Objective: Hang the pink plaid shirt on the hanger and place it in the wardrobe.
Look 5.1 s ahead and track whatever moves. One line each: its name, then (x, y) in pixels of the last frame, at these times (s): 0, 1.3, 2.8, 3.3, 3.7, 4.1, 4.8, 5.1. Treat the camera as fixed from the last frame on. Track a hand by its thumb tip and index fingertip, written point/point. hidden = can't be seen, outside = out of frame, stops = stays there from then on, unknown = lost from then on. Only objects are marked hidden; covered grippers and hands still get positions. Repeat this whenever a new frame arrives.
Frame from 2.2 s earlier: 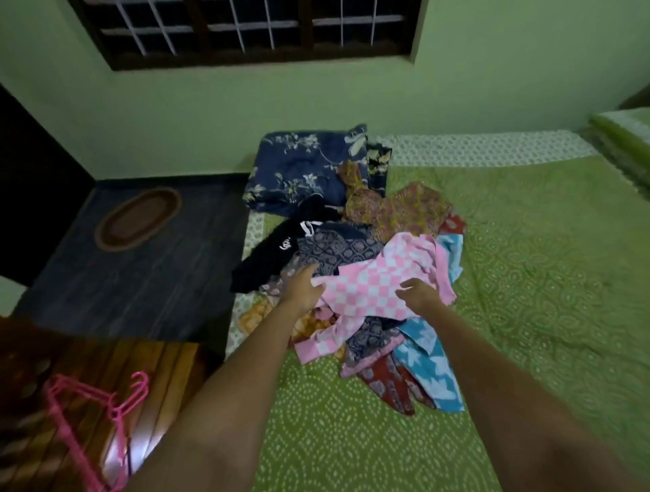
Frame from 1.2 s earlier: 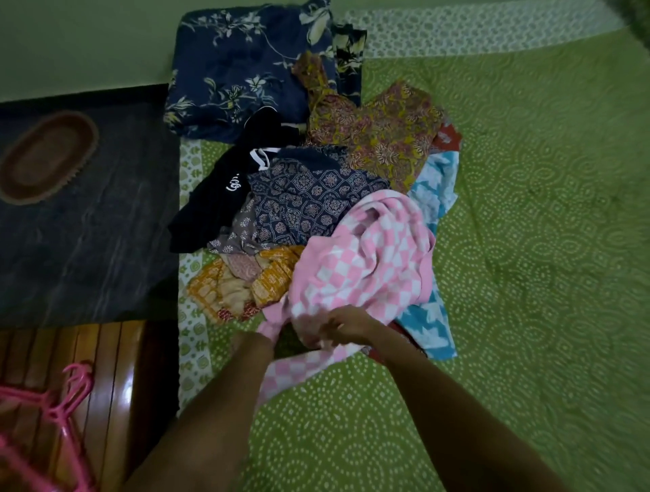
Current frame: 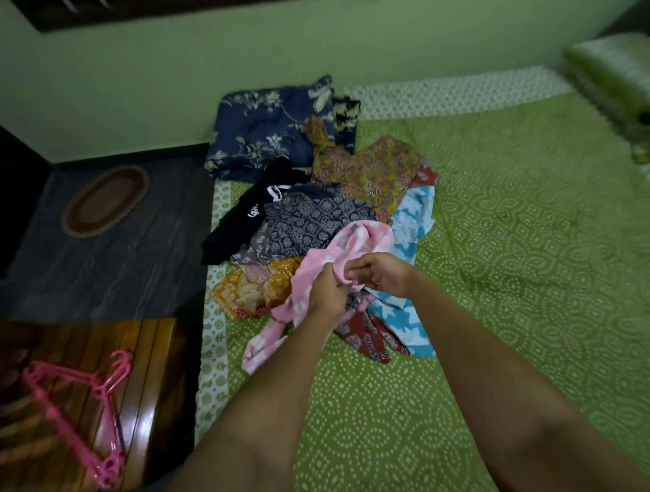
pink and white checkered shirt: (330, 259) (357, 443) (338, 310) stops
pink plastic hanger: (86, 406) (86, 406) (86, 406) (86, 406) (86, 406) (92, 402) (186, 351) (328, 310)
left hand: (345, 286)/(342, 271) outside (234, 250)/(203, 229) (13, 427)/(1, 425) outside/(11, 468) (71, 424)/(67, 426) (183, 379)/(172, 373) (302, 336)/(298, 322)
right hand: (356, 267)/(347, 270) outside (375, 251)/(381, 243) (130, 355)/(149, 341) (84, 412)/(95, 413) (101, 409)/(112, 407) (201, 343)/(197, 351) (345, 302)/(338, 311)

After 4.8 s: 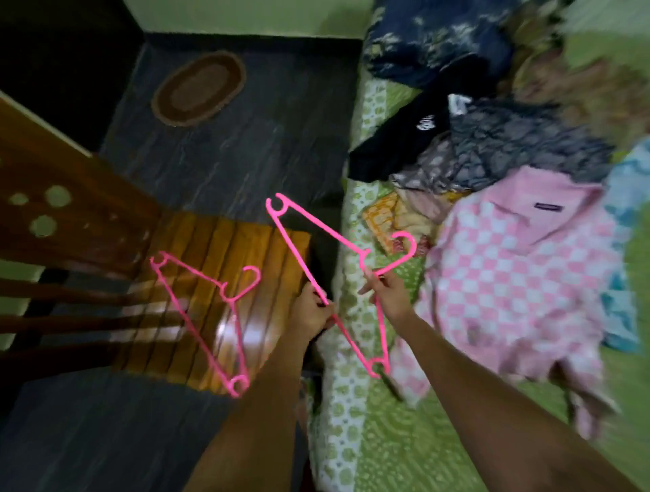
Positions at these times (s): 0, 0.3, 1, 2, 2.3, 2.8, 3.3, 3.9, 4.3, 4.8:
pink and white checkered shirt: (518, 284) (518, 284) (499, 295) (568, 307) (639, 293) outside outside outside outside hidden
pink plastic hanger: (343, 276) (551, 270) (619, 280) outside outside hidden hidden hidden hidden hidden
left hand: (340, 308)/(333, 299) (503, 294)/(493, 276) (514, 210)/(508, 204) outside outside unknown
right hand: (376, 272)/(374, 281) (582, 266)/(570, 276) (640, 266)/(636, 279) outside outside outside outside unknown

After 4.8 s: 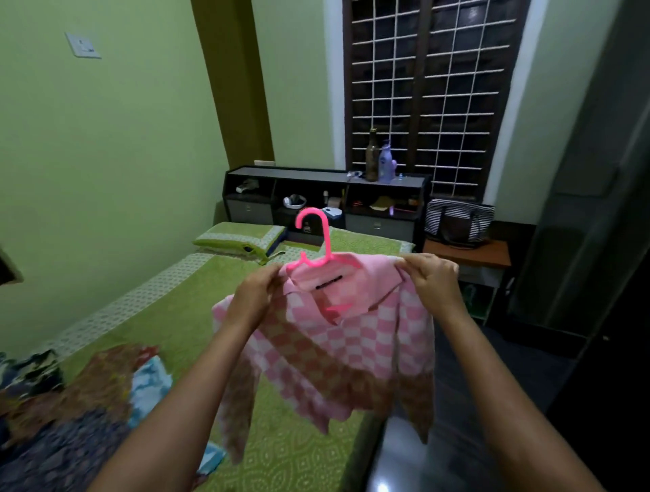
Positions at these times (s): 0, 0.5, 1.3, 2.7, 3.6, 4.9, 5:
pink and white checkered shirt: (340, 350) (437, 285) (479, 212) (633, 142) outside outside outside
pink plastic hanger: (327, 269) (432, 226) (486, 173) outside outside outside outside
left hand: (285, 273)/(288, 264) (400, 221)/(399, 214) (465, 177)/(460, 181) outside outside outside outside
right hand: (402, 269)/(396, 268) (498, 236)/(490, 240) (527, 180)/(528, 178) outside outside outside outside

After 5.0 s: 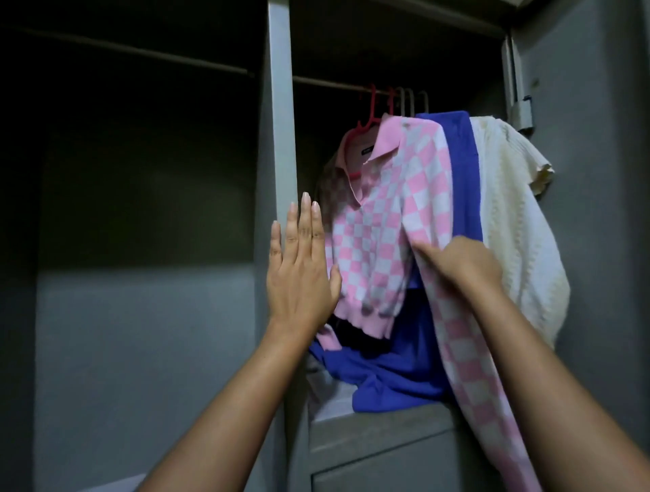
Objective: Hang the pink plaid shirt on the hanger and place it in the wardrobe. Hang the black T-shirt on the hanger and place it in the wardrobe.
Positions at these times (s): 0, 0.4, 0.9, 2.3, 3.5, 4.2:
left hand: (334, 265)/(307, 208) (328, 298)/(306, 245) (335, 298)/(308, 248) unknown
right hand: (414, 253)/(453, 257) (375, 319)/(377, 330) (381, 377)/(372, 372) unknown

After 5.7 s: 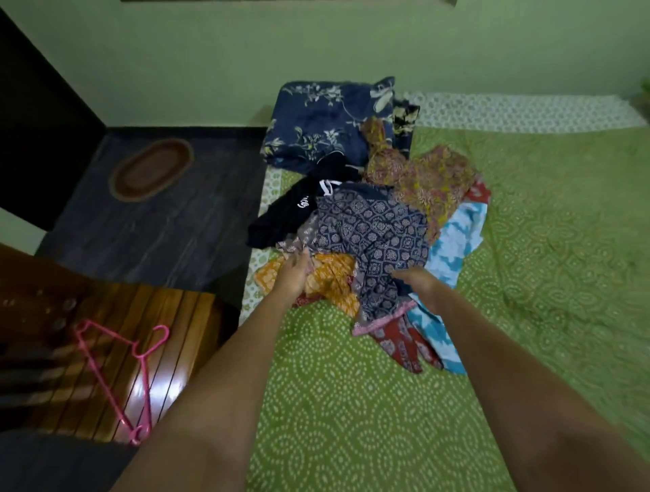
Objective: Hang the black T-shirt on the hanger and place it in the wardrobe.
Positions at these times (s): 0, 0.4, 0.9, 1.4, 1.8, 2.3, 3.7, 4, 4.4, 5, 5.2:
pink plastic hanger: (122, 370) (122, 370) (122, 370) (122, 370) (122, 370) (122, 370) (122, 370) (122, 370) (122, 370) (132, 364) (144, 363)
black T-shirt with white lettering: (300, 203) (300, 203) (298, 203) (323, 276) (345, 321) (355, 328) (364, 382) (352, 362) stops
left hand: (309, 244)/(301, 252) (320, 257)/(307, 244) (291, 234)/(280, 221) (369, 317)/(358, 310) (312, 274)/(335, 253) (354, 299)/(354, 292) (291, 378)/(276, 341) (202, 394)/(171, 359) (39, 448)/(43, 447) (112, 384)/(91, 377) (126, 386)/(125, 381)
right hand: (385, 273)/(395, 282) (390, 265)/(402, 251) (364, 253)/(370, 240) (333, 257)/(335, 265) (358, 294)/(354, 290) (356, 315)/(352, 295) (465, 364)/(473, 330) (350, 355)/(362, 337) (165, 385)/(167, 385) (140, 378)/(147, 377) (135, 363)/(132, 371)

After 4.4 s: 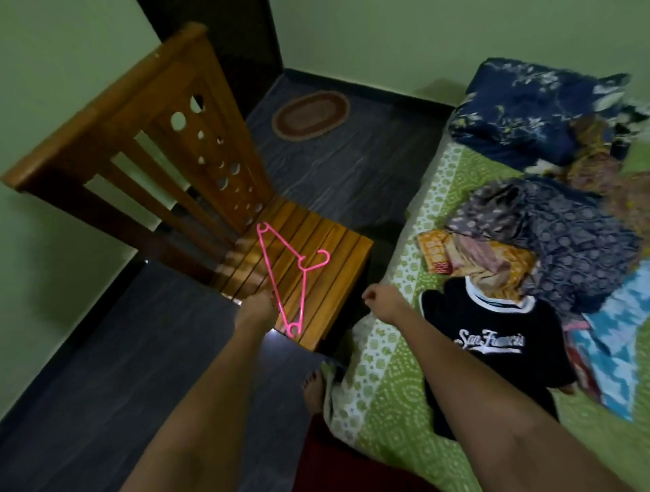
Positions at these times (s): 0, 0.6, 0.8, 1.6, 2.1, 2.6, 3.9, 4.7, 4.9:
pink plastic hanger: (288, 276) (291, 273) (304, 276) (537, 346) (541, 353) (622, 346) outside outside outside
black T-shirt with white lettering: (498, 350) (498, 350) (498, 350) (478, 371) (489, 367) (570, 376) outside outside outside
left hand: (274, 305)/(270, 305) (281, 282)/(264, 271) (292, 288)/(290, 284) (482, 313)/(483, 299) (473, 295)/(470, 286) (583, 323)/(583, 302) outside outside outside
right hand: (370, 299)/(366, 300) (303, 287)/(306, 289) (308, 274)/(307, 278) (571, 353)/(567, 355) (578, 350)/(578, 362) outside outside outside outside

